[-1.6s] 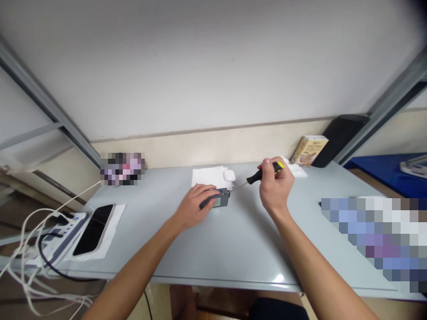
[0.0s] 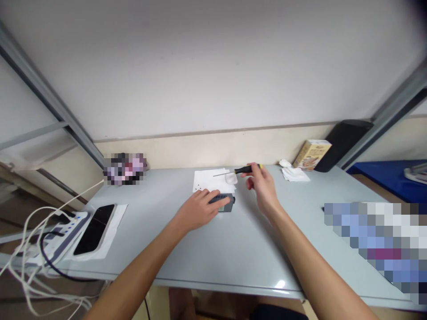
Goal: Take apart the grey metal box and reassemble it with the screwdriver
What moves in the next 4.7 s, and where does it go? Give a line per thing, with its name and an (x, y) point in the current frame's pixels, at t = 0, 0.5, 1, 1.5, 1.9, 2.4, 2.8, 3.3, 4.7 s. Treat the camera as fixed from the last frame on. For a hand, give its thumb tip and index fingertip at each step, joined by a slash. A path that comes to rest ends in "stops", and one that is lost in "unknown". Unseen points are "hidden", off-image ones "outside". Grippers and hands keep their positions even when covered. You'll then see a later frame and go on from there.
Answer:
black and yellow screwdriver: (242, 170) (219, 180) (222, 178) (223, 178) (222, 178) (234, 175) (239, 180) (235, 183) (243, 175)
left hand: (213, 204)/(227, 201) (214, 203)/(225, 190) (197, 186)/(196, 180) (196, 185)/(196, 186) (195, 185)/(196, 187) (199, 193)/(203, 186) (198, 197)/(201, 197) (205, 202)/(209, 204) (207, 204)/(209, 208)
right hand: (252, 161)/(248, 167) (225, 177)/(222, 176) (232, 173)/(226, 174) (234, 171)/(227, 173) (233, 172)/(227, 174) (250, 165)/(241, 169) (251, 166)/(244, 173) (245, 169)/(239, 176) (261, 163)/(257, 163)

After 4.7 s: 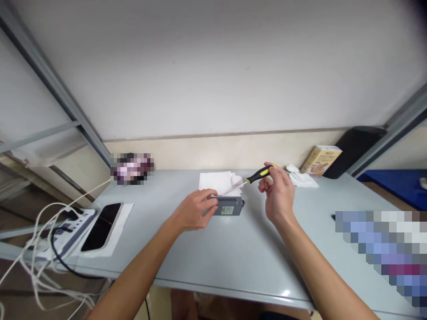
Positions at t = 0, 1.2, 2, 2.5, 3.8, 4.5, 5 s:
black and yellow screwdriver: (251, 179) (251, 180) (247, 177) (235, 181) (226, 182) stops
left hand: (214, 206)/(216, 210) (222, 233)/(224, 203) (214, 198)/(208, 212) (202, 192)/(205, 198) (202, 191)/(204, 193) stops
right hand: (270, 167)/(265, 167) (268, 169)/(263, 169) (262, 168)/(259, 170) (246, 174)/(245, 172) (239, 177)/(237, 175) stops

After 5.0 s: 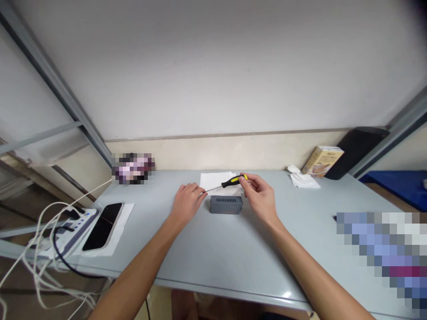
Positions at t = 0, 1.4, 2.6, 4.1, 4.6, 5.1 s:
black and yellow screwdriver: (228, 183) (244, 179) (244, 178) (226, 181) stops
left hand: (205, 193)/(203, 194) (209, 198)/(210, 194) (214, 205)/(214, 201) (200, 189)/(202, 190) stops
right hand: (241, 177)/(239, 176) (260, 170)/(257, 169) (261, 169)/(259, 167) (240, 177)/(237, 176) stops

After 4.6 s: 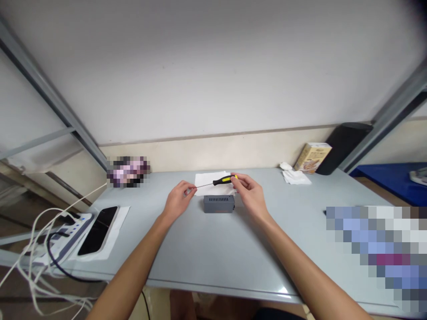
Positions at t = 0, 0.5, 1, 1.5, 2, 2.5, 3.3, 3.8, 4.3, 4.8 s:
black and yellow screwdriver: (219, 182) (218, 183) (222, 181) (257, 174) (256, 177) (251, 177) (249, 177) (253, 185) stops
left hand: (195, 190)/(196, 190) (195, 190)/(196, 190) (198, 192)/(202, 192) (208, 199)/(214, 192) (214, 206)/(222, 198) (223, 210)/(232, 198) (220, 206)/(230, 198) (222, 198)/(227, 199) (196, 184)/(201, 186) (126, 183)/(118, 167)
right hand: (232, 177)/(230, 176) (230, 178)/(230, 176) (235, 175)/(234, 173) (279, 159)/(273, 160) (272, 162)/(269, 161) (266, 166)/(260, 159) (264, 165)/(259, 159) (266, 169)/(265, 176) (265, 172)/(264, 177) (264, 172)/(264, 177)

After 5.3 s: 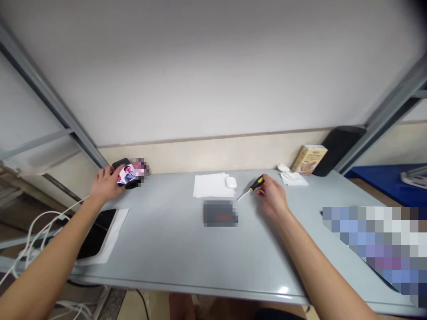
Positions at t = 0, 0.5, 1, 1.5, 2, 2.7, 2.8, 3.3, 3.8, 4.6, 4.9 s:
left hand: (124, 182)/(122, 166) (129, 181)/(126, 163) (138, 181)/(142, 166) (135, 180)/(140, 168) (136, 180)/(141, 168) (136, 178)/(141, 168) (136, 179)/(141, 168) (136, 179)/(141, 168) (141, 181)/(144, 166) (192, 195)/(197, 194) (199, 202)/(202, 202)
right hand: (262, 174)/(262, 178) (264, 174)/(262, 178) (264, 174)/(263, 178) (266, 174)/(264, 178) (265, 174)/(264, 178) (265, 174)/(264, 178) (266, 174)/(265, 178) (266, 174)/(265, 178) (266, 174)/(265, 178) (258, 173)/(257, 181) (247, 176)/(247, 184)

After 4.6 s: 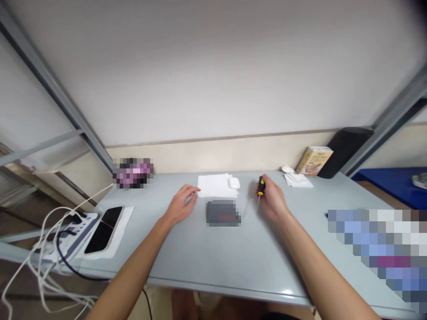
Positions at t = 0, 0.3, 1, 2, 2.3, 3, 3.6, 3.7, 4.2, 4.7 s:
black and yellow screwdriver: (260, 193) (253, 196) (248, 198) (244, 197) (243, 196) (242, 196) (242, 196) (242, 195) (241, 191) (243, 190)
left hand: (196, 195)/(201, 193) (203, 201)/(206, 201) (215, 231)/(220, 205) (215, 230)/(219, 204) (215, 229)/(219, 205) (212, 226)/(220, 205) (202, 219)/(211, 200) (200, 212)/(209, 200) (199, 209)/(204, 211) (209, 223)/(209, 222)
right hand: (262, 174)/(260, 182) (251, 177)/(251, 184) (246, 179)/(243, 185) (248, 179)/(249, 189) (247, 180)/(246, 187) (247, 180)/(246, 187) (247, 180)/(246, 187) (248, 180)/(246, 187) (246, 179)/(247, 185) (249, 177)/(250, 185)

